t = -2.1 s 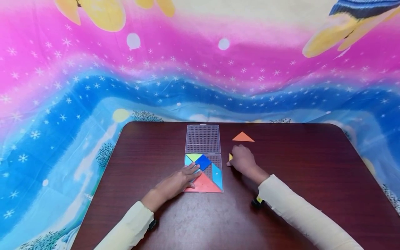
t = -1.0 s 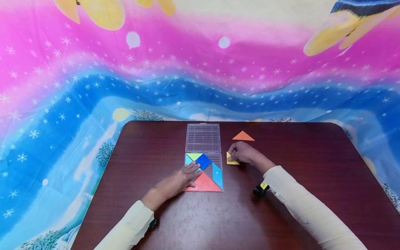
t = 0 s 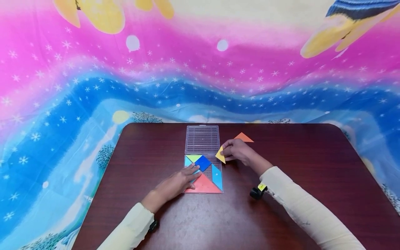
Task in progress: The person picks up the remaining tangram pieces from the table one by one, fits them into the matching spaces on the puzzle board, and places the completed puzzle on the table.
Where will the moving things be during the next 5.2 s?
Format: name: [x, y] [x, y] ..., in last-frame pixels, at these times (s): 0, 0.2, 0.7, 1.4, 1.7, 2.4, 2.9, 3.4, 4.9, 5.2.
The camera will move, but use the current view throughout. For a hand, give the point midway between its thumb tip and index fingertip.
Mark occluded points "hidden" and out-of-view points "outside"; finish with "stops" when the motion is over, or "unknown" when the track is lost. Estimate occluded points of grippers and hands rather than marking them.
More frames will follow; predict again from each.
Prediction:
small yellow triangle tangram piece: [221, 156] [218, 155] [213, 157] [209, 164] [209, 166] [208, 170] stops
right hand: [223, 152] [221, 153] [217, 154] [213, 162] [212, 163] [211, 168] [211, 168] [211, 167] [220, 152] [240, 133]

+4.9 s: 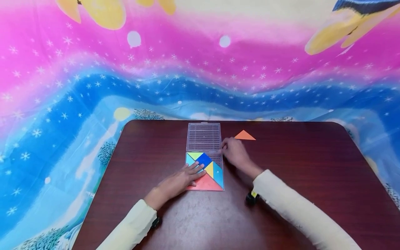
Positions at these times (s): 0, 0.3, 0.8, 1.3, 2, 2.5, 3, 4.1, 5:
orange triangle tangram piece: [244, 136] [244, 136] [242, 136] [244, 137] [240, 139] [233, 137] [227, 141] [217, 147] [217, 156]
right hand: [221, 150] [241, 131] [244, 136] [247, 135] [242, 136] [236, 135] [230, 138] [221, 143] [219, 152]

